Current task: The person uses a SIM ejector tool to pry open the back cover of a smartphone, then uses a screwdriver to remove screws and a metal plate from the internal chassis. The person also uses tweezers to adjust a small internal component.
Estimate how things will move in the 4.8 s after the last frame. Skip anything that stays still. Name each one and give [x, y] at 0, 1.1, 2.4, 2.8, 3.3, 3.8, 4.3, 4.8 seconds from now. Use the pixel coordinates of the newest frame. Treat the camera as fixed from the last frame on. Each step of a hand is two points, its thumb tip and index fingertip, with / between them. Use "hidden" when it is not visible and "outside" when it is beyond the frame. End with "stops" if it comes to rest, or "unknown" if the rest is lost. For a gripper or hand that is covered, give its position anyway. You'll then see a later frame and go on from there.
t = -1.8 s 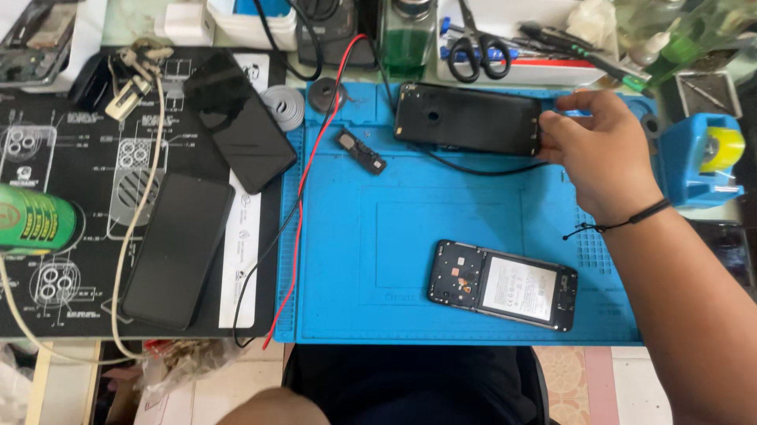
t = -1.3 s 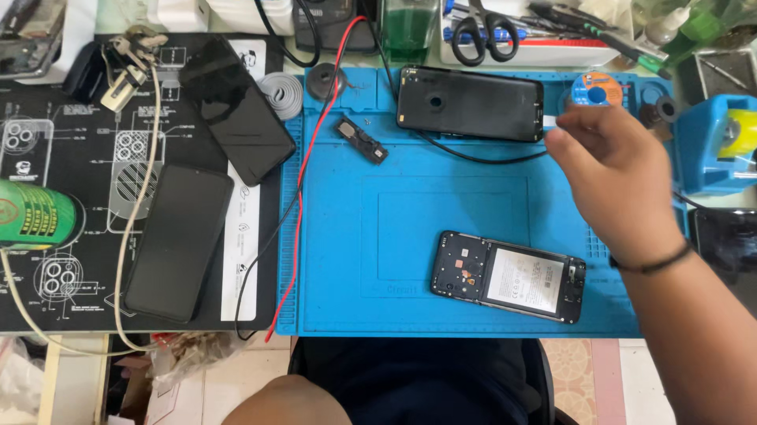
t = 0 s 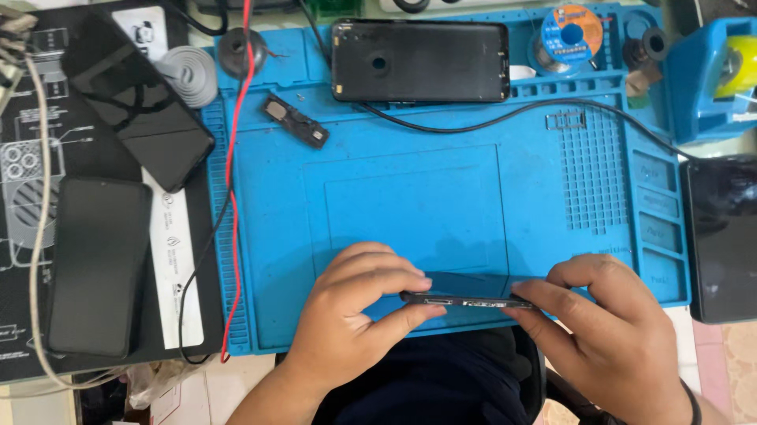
opened smartphone with white battery: [470, 295] [473, 242] [474, 248] [450, 287] [447, 296] [433, 295] [436, 305] [445, 304]
left hand: [436, 314]/[422, 283] [265, 345]/[349, 283] [363, 324]/[331, 274] [456, 341]/[366, 222] [456, 354]/[365, 229] [457, 350]/[358, 219] [484, 374]/[377, 251] [490, 384]/[396, 250]
right hand: [512, 311]/[523, 286] [491, 233]/[497, 201] [499, 300]/[501, 217] [494, 358]/[464, 276] [490, 378]/[454, 292] [479, 365]/[459, 295] [492, 367]/[526, 308] [495, 353]/[529, 303]

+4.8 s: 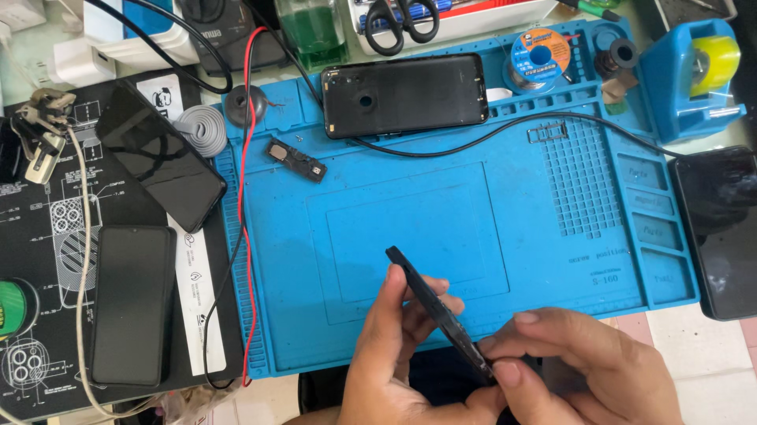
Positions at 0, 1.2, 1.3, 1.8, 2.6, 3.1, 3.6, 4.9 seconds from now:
opened smartphone with white battery: [447, 321] [462, 334] [462, 333] [465, 333] stops
left hand: [500, 399]/[398, 271] [493, 410]/[406, 254] [495, 407]/[405, 253] [502, 405]/[411, 257] [509, 416]/[425, 254] [511, 411]/[425, 252] [508, 411]/[428, 250] [499, 414]/[423, 252]
right hand: [502, 366]/[530, 314] [508, 360]/[523, 308] [509, 360]/[524, 309] [508, 368]/[528, 309] [509, 369]/[509, 303] [510, 362]/[505, 300] [512, 366]/[511, 303] [512, 360]/[511, 308]

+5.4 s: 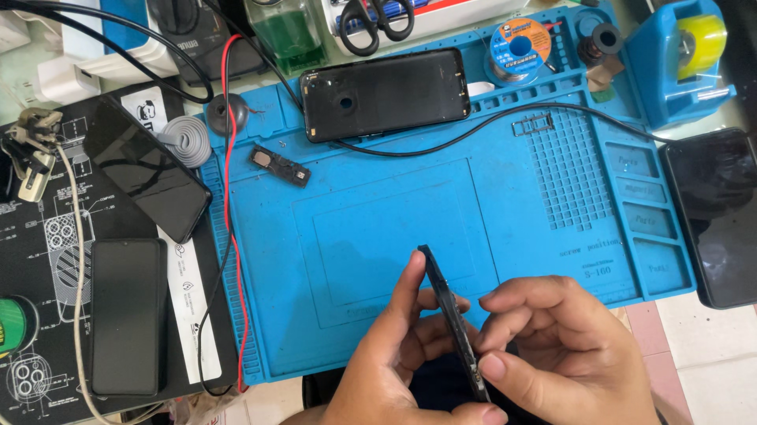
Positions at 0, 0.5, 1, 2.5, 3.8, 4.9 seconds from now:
opened smartphone with white battery: [459, 333] [456, 345] [418, 306] [434, 286] [434, 289] [439, 284]
left hand: [486, 423]/[416, 255] [452, 422]/[427, 262] [419, 376]/[355, 215] [404, 339]/[398, 274] [410, 328]/[385, 262] [417, 323]/[396, 258]
right hand: [494, 367]/[493, 303] [479, 391]/[486, 327] [494, 366]/[493, 266] [448, 366]/[477, 253] [449, 366]/[460, 258] [455, 360]/[466, 252]

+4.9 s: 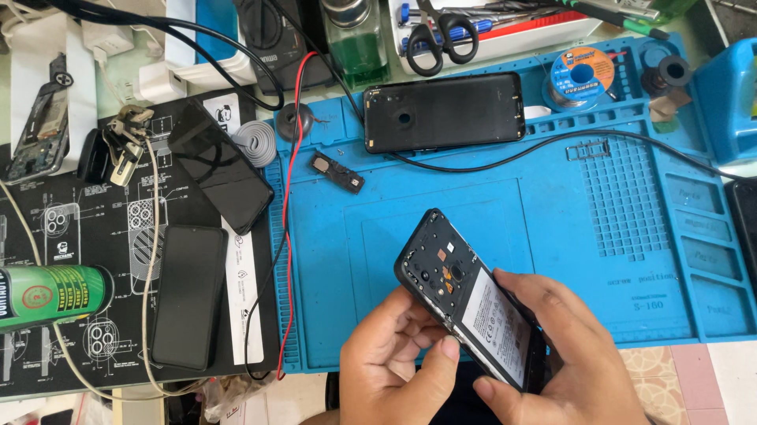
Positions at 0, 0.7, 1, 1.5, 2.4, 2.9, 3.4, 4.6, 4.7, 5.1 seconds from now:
opened smartphone with white battery: [473, 307] [470, 312] [472, 301] [474, 300] [475, 282] [475, 264] stops
green and black handled brush: [601, 12] [601, 12] [601, 12] [601, 12] [601, 12] [561, 0] outside hidden hidden hidden
left hand: [450, 343]/[434, 277] [458, 346]/[435, 279] [452, 348]/[435, 283] [411, 349]/[386, 274] [420, 331]/[391, 250] [417, 325]/[394, 253] [421, 321]/[401, 252] [421, 253]/[417, 238] [419, 258]/[412, 240] [404, 285]/[409, 247]
right hand: [484, 384]/[504, 279] [486, 389]/[496, 284] [480, 378]/[516, 275] [485, 367]/[527, 267] [494, 302]/[473, 229] [602, 10]/[614, 1] [531, 11]/outside outside outside [373, 76]/[398, 58]

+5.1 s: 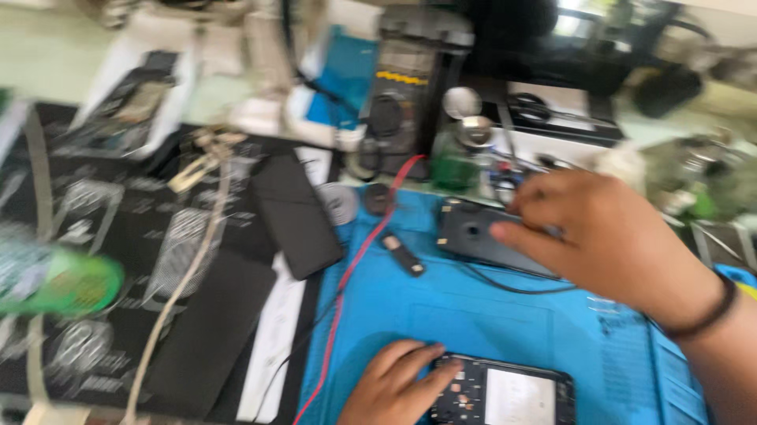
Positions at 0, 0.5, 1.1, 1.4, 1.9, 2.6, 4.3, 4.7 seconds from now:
green and black handled brush: hidden [582, 186] [583, 163] [571, 155] [579, 170] stops
left hand: [440, 405]/[451, 367] outside/[440, 370] [440, 379]/[440, 362] [444, 374]/[446, 359] [431, 379]/[437, 364] outside/[449, 374] [448, 365]/[461, 346] unknown
right hand: [507, 234]/[527, 225] [591, 156]/[594, 139] [597, 168]/[592, 156] [577, 159]/[581, 149] [594, 216]/[569, 199] [566, 216]/[562, 191] [139, 136]/[140, 107] [3, 53]/[8, 40]

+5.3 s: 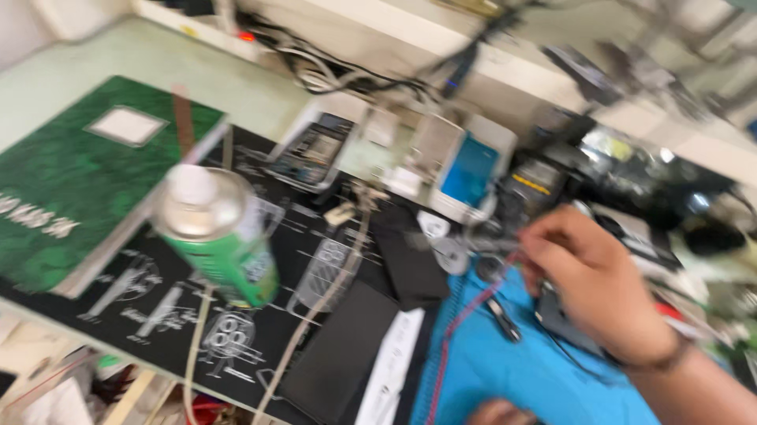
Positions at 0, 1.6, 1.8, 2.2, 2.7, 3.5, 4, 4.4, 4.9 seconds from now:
metal tweezers: [499, 243] outside outside outside outside outside outside hidden hidden
right hand: [524, 241]/[516, 238] outside outside unknown

